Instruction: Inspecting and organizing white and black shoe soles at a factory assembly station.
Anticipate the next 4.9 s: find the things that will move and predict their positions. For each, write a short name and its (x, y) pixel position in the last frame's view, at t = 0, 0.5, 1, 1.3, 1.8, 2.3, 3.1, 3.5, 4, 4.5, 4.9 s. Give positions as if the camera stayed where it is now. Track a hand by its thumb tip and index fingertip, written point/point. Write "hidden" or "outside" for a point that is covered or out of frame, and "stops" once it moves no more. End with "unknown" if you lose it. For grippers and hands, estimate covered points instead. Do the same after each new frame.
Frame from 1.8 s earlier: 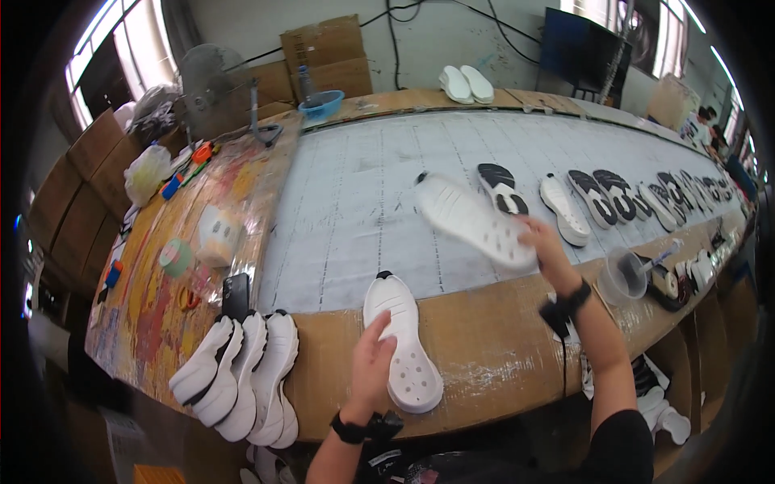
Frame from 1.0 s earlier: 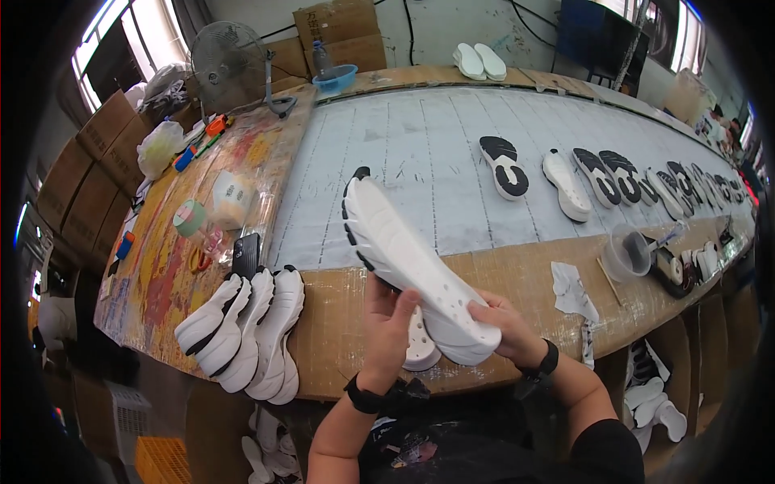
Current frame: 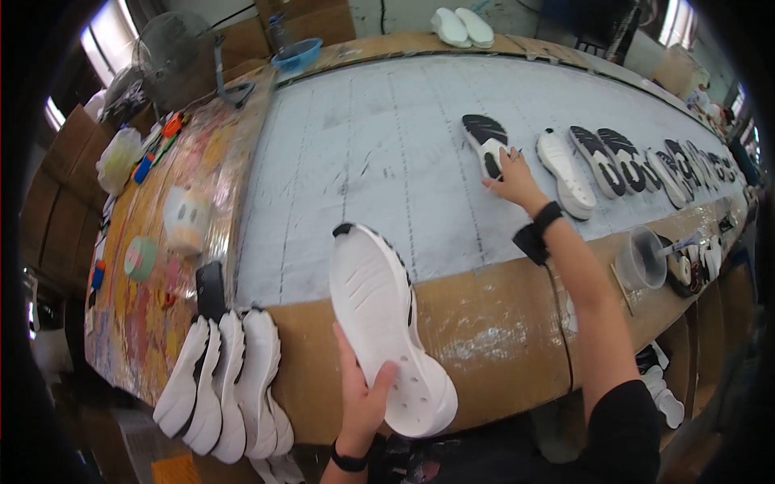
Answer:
white shoe sole with black tread: (385, 333) (394, 334) (410, 390) stops
white shoe sole with black tread: (488, 145) (469, 161) (459, 386) (441, 403) (408, 353) (389, 335) (406, 379) stops
white shoe sole with black tread: (564, 173) (564, 173) (564, 173) (564, 173) (564, 173) (564, 173) (435, 327) (428, 396) (419, 341) (366, 359) (371, 318)
thin pen with blue tip: (513, 154) (525, 200) (537, 283) (539, 356) (504, 379) (498, 322) hidden hidden hidden (483, 442) hidden
left hand: (393, 363)/(341, 327) (378, 358)/(344, 320) (334, 305)/(320, 262) (325, 295)/(373, 302) (392, 376)/(352, 303) (369, 347)/(342, 297) (313, 279)/(316, 244) (248, 280)/(313, 284) (417, 379)/(380, 309) (352, 346)/(343, 301) (350, 346)/(355, 316)
right hand: (483, 184)/(501, 153) (503, 164)/(479, 167) (492, 393)/(476, 352) (500, 382)/(493, 369) (468, 405)/(464, 331) (465, 322)/(444, 272) (523, 298)/(510, 264) (516, 367)/(518, 357) (496, 333)/(450, 326) (447, 462)/(434, 449) (474, 223)/(466, 216)

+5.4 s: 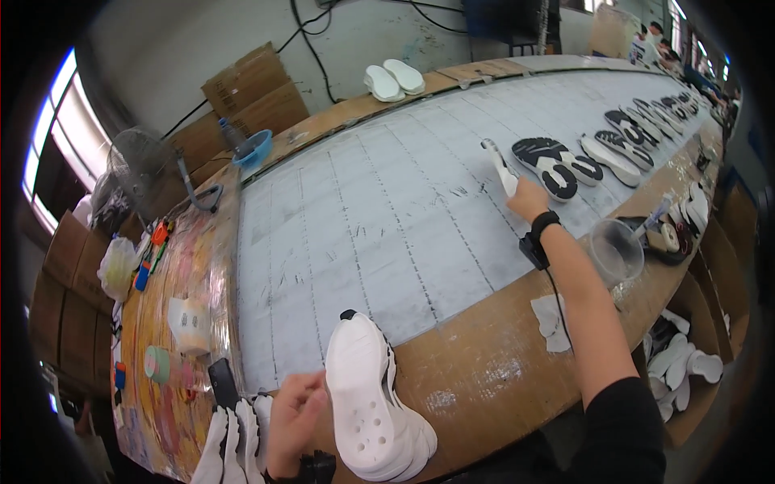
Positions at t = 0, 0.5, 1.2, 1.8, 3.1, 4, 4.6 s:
white shoe sole with black tread: (427, 438) (427, 438) (427, 438) (427, 438) (466, 382) (506, 412) (520, 423)
white shoe sole with black tread: (415, 437) (415, 437) (415, 437) (415, 437) (442, 406) (457, 415) (462, 416)
white shoe sole with black tread: (402, 432) (402, 432) (402, 432) (402, 432) (416, 425) (427, 432) (429, 431)
white shoe sole with black tread: (363, 393) (363, 393) (363, 393) (363, 393) (396, 429) (406, 435) (412, 435)
white shoe sole with black tread: (500, 168) (322, 460) outside outside (363, 476) (365, 471) (367, 456)
thin pen with blue tip: hidden hidden (457, 406) (468, 407) hidden (457, 382) (458, 388)
left hand: (321, 394)/(321, 374) (210, 365)/(249, 343) (303, 428)/(256, 369) (322, 383)/(315, 345) (372, 453)/(381, 432) (380, 451)/(388, 431) (385, 457)/(385, 433)
right hand: (508, 202)/(521, 188) (475, 384)/(461, 355) (411, 432)/(400, 361) (432, 416)/(420, 377) (466, 397)/(452, 377) (434, 436)/(437, 355) (436, 439)/(437, 362)

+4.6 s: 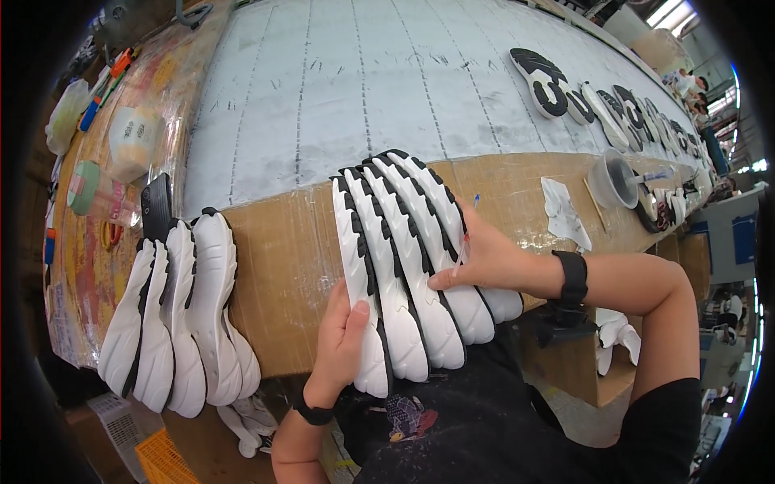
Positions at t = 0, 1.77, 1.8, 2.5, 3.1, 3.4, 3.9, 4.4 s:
white shoe sole with black tread: (499, 296) (463, 247) (464, 246) (462, 259) (488, 251) (558, 212) (488, 229) (484, 234)
white shoe sole with black tread: (452, 266) (438, 264) (439, 264) (437, 268) (460, 268) (528, 233) (467, 241) (458, 250)
white shoe sole with black tread: (421, 273) (420, 286) (421, 284) (424, 281) (440, 290) (521, 270) (460, 260) (445, 273)
white shoe sole with black tread: (391, 281) (382, 292) (384, 291) (384, 290) (402, 293) (477, 286) (424, 275) (407, 285)
white shoe sole with black tread: (361, 288) (344, 293) (346, 292) (342, 291) (353, 280) (397, 274) (385, 294) (367, 301)
thin pen with blue tip: (469, 224) (472, 223) (473, 223) (467, 208) hidden hidden hidden hidden
left hand: (362, 303)/(362, 272) (347, 295)/(359, 278) (348, 295)/(359, 279) (353, 297)/(355, 273) (349, 286)/(365, 269) (371, 306)/(418, 277) (376, 330)/(362, 300) (381, 308)/(349, 271)
right hand: (434, 283)/(444, 192) (469, 230)/(456, 222) (469, 231)/(457, 225) (452, 250)/(460, 234) (493, 190)/(465, 213) (582, 154)/(525, 142) (523, 226)/(493, 226) (490, 248)/(468, 221)

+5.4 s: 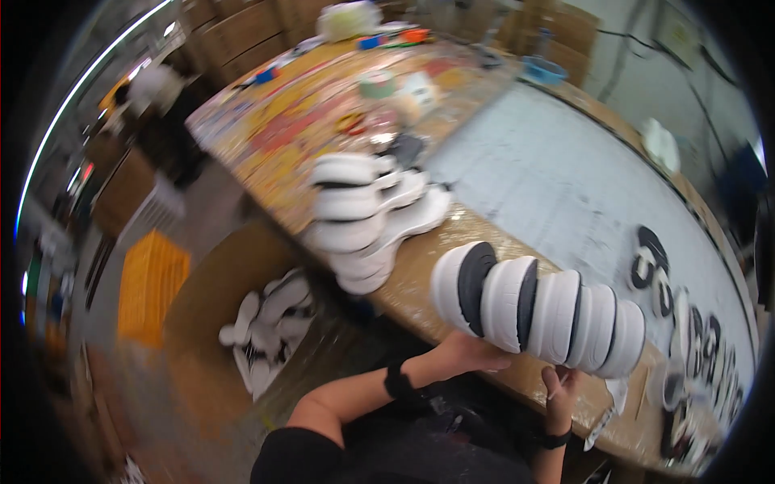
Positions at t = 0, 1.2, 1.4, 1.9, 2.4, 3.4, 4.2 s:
thin pen with blue tip: (556, 387) (461, 346) (502, 339) (550, 264) (535, 271) (535, 279) (535, 282)
left hand: (500, 366)/(510, 337) (328, 334)/(334, 335) (412, 329)/(415, 328) (456, 298)/(455, 294) (451, 304)/(451, 301) (454, 310)/(456, 304) (455, 309)/(458, 304)
right hand: (540, 376)/(556, 346) (439, 363)/(427, 336) (476, 323)/(466, 307) (565, 261)/(548, 253) (544, 264)/(533, 260) (532, 272)/(527, 265) (528, 276)/(525, 270)

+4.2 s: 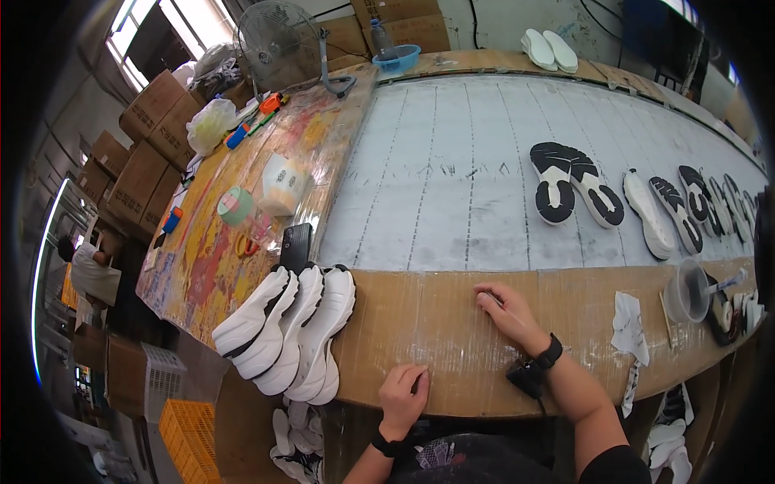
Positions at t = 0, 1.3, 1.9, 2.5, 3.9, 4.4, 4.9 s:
thin pen with blue tip: (494, 299) (494, 301) (503, 296) (509, 291) hidden hidden hidden
right hand: (482, 298)/(478, 291) (483, 301)/(479, 292) (491, 296)/(486, 291) (495, 288)/(489, 284) (489, 299)/(486, 293) stops

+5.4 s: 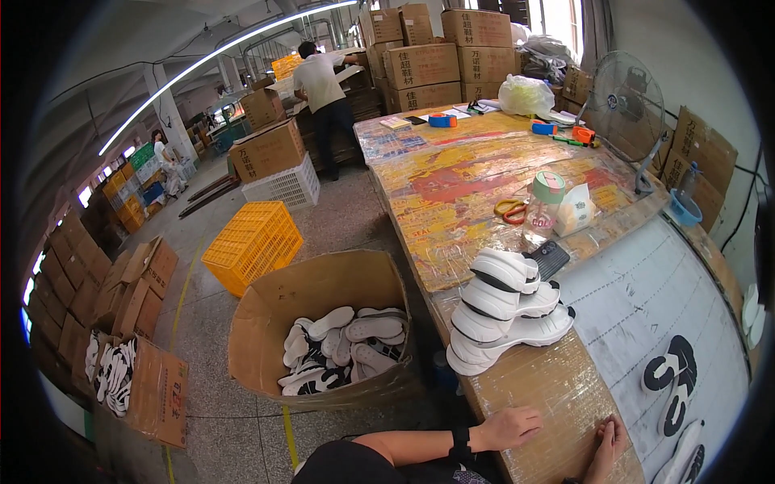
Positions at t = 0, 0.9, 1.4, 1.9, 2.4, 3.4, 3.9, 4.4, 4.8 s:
white shoe sole with black tread: (665, 364) (665, 364) (665, 364) (665, 364) (665, 364) (646, 368) (658, 407) (681, 423) (676, 446)
thin pen with blue tip: hidden hidden hidden hidden hidden hidden (597, 474) (574, 473) (551, 471)
right hand: (612, 423)/(609, 418) (612, 425)/(612, 418) (612, 425)/(611, 418) (609, 423)/(608, 418) (602, 385)/(594, 381) (637, 416)/(635, 410) (568, 464)/(598, 450) (577, 440)/(564, 427) (527, 462)/(575, 433)

